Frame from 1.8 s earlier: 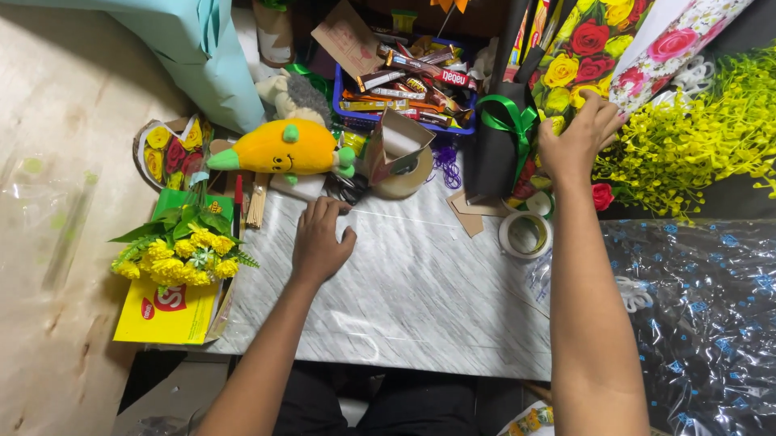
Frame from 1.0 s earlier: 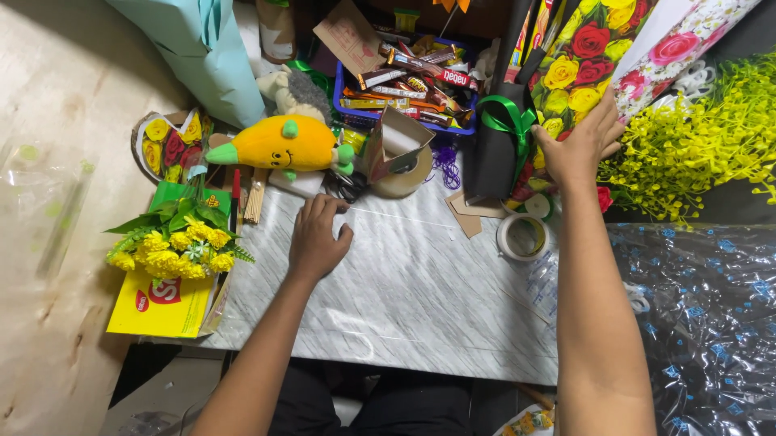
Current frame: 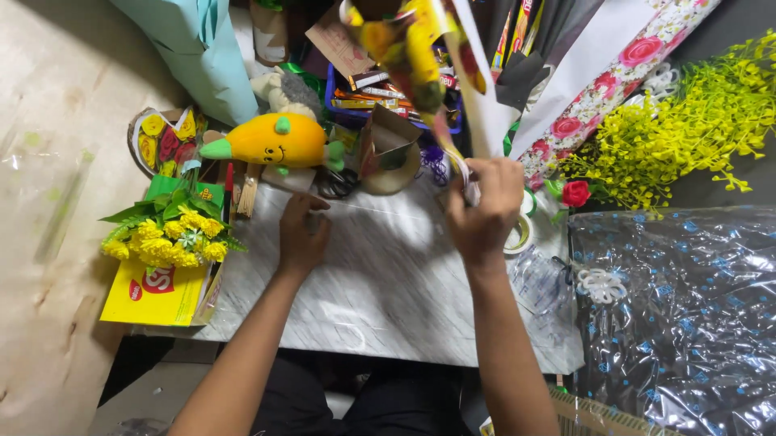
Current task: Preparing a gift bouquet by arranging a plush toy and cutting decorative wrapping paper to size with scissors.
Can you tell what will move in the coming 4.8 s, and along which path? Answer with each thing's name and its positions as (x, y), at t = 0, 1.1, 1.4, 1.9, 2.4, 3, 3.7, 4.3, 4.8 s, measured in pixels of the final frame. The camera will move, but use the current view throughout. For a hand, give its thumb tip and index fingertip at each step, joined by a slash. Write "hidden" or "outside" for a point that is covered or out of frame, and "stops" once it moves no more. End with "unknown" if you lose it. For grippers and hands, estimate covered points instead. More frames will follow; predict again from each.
yellow and red rose wrapping paper: (430, 79) (365, 207) (363, 203) (354, 227) (353, 239) (357, 238) (363, 245) stops
left hand: (321, 218)/(327, 209) (351, 233)/(322, 215) (343, 245)/(321, 225) (335, 243)/(323, 228) (328, 258)/(326, 255) (328, 259)/(324, 262) (327, 244)/(318, 233) (335, 238)/(322, 220) (334, 259)/(325, 245)
right hand: (467, 171)/(465, 171) (408, 198)/(440, 169) (413, 197)/(423, 192) (373, 237)/(370, 236) (404, 223)/(401, 201) (418, 233)/(415, 222) (425, 264)/(422, 248) (419, 253)/(421, 239) (398, 201)/(408, 180)

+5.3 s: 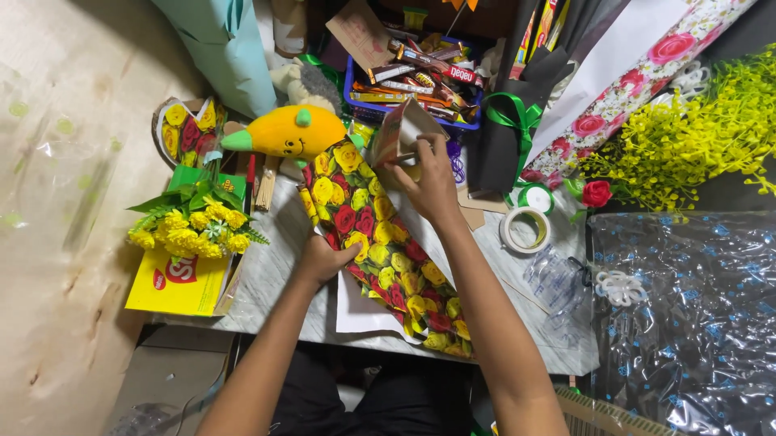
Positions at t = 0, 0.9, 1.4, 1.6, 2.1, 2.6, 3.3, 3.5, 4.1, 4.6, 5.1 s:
yellow and red rose wrapping paper: (378, 248) (402, 277) (384, 306) (385, 305) (388, 307) (384, 308) (388, 304) stops
small red and green cardboard box: (404, 133) (418, 209) (425, 200) (417, 206) (421, 212) (439, 213) (416, 203) stops
left hand: (359, 256)/(349, 239) (378, 248)/(373, 230) (381, 252)/(384, 221) (361, 235)/(359, 203) (332, 235)/(343, 181) (423, 253)/(388, 162) (392, 235)/(392, 191) (388, 239)/(383, 186) (385, 234)/(384, 202) stops
right hand: (392, 169)/(410, 154) (429, 212)/(434, 199) (455, 201)/(435, 188) (445, 210)/(429, 198) (446, 213)/(430, 204) (468, 210)/(458, 201) (412, 241)/(436, 187) (411, 239)/(434, 185) (432, 239)/(437, 190) stops

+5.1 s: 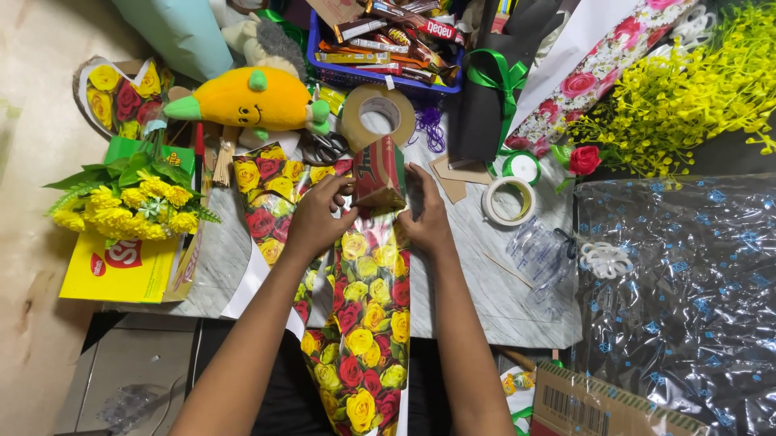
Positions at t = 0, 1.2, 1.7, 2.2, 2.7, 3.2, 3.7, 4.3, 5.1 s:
small red and green cardboard box: (378, 176) (386, 192) (385, 184) stops
right hand: (404, 215)/(408, 164) (390, 209)/(403, 190) (384, 205)/(398, 193) (391, 201)/(401, 187) (402, 211)/(401, 189) (417, 198)/(418, 170) (404, 196)/(417, 154) (397, 196)/(413, 155) (377, 216)/(410, 155)

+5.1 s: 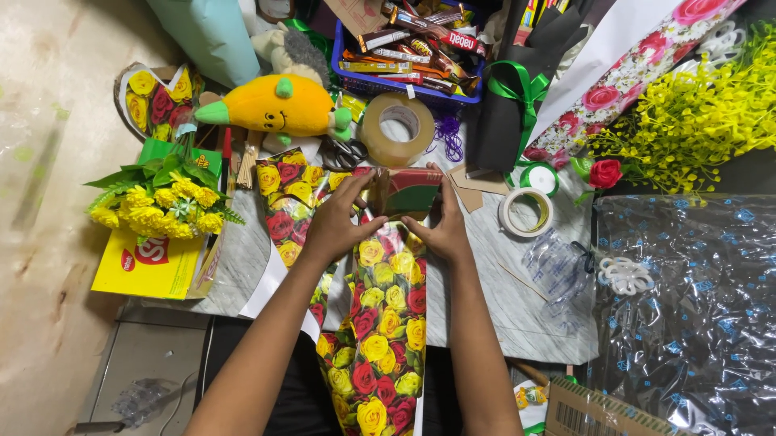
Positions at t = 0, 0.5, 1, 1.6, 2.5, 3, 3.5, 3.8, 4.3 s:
left hand: (384, 221)/(374, 175) (383, 220)/(376, 179) (345, 201)/(350, 197) (373, 268)/(369, 200) (397, 227)/(374, 184) (396, 232)/(376, 189) (399, 227)/(377, 174) (394, 221)/(380, 186) (393, 225)/(382, 179)
right hand: (394, 222)/(430, 163) (418, 245)/(440, 199) (426, 241)/(438, 202) (430, 238)/(435, 203) (423, 245)/(450, 185) (389, 215)/(435, 158) (395, 220)/(437, 167) (396, 218)/(430, 169) (403, 214)/(439, 163)

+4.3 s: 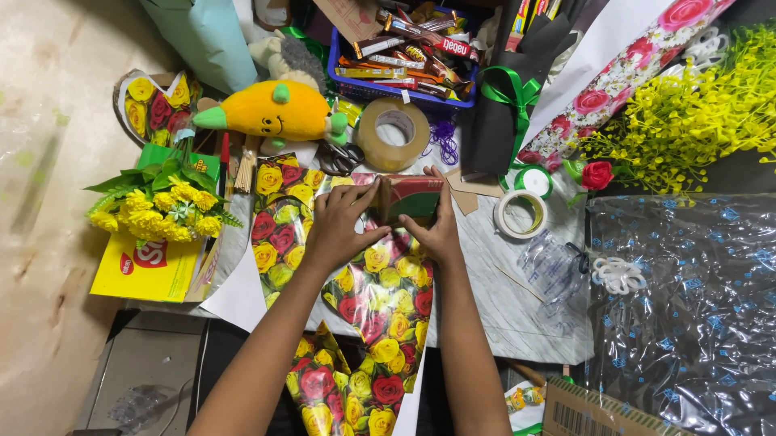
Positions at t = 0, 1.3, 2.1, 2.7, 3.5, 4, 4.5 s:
yellow and red rose wrapping paper: (367, 297) (355, 289) stops
small red and green cardboard box: (410, 200) (397, 117) (399, 118) (392, 119) stops
left hand: (389, 228)/(378, 182) (381, 227)/(367, 193) (382, 227)/(368, 195) (382, 227)/(368, 194) (373, 229)/(367, 198) (366, 228)/(361, 192) (370, 229)/(366, 191)
right hand: (398, 217)/(433, 166) (379, 130)/(430, 121) (373, 144)/(431, 121) (403, 189)/(451, 154) (349, 197)/(350, 182) (346, 170)/(347, 155) (337, 183)/(347, 172)

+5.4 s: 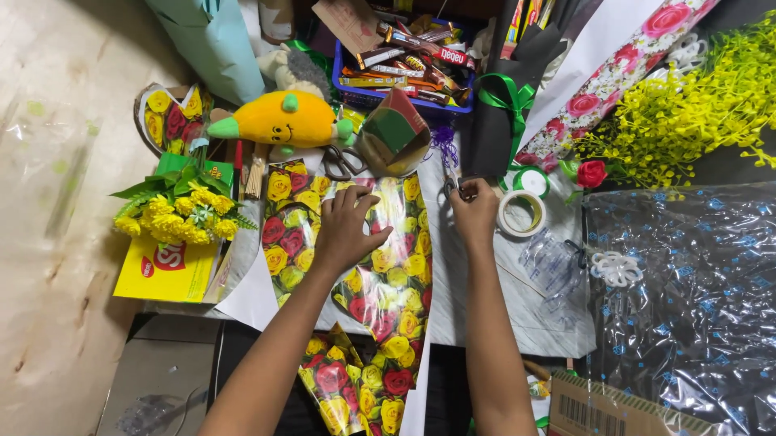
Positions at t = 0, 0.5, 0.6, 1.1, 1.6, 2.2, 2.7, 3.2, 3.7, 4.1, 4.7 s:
large dark metal scissors: (342, 160) (342, 160) (342, 160) (333, 159) (333, 164) (348, 179) (443, 225) (437, 216) (467, 207) (467, 209) (460, 232)
left hand: (389, 227)/(377, 203) (389, 227)/(376, 203) (389, 228)/(375, 203) (384, 235)/(367, 198) (372, 233)/(368, 208) (384, 232)/(373, 214) (381, 226)/(377, 207) (380, 223)/(374, 197) (369, 208)/(363, 182) (369, 209)/(363, 199) (338, 177)/(335, 179)
right hand: (456, 194)/(461, 188) (454, 188)/(460, 185) (453, 175)/(455, 179) (334, 173)/(341, 169) (340, 174)/(345, 172) (348, 202)/(368, 208) (416, 243)/(435, 242) (418, 229)/(430, 227) (432, 225)/(445, 222) (428, 226)/(441, 227) (420, 257)/(432, 248)

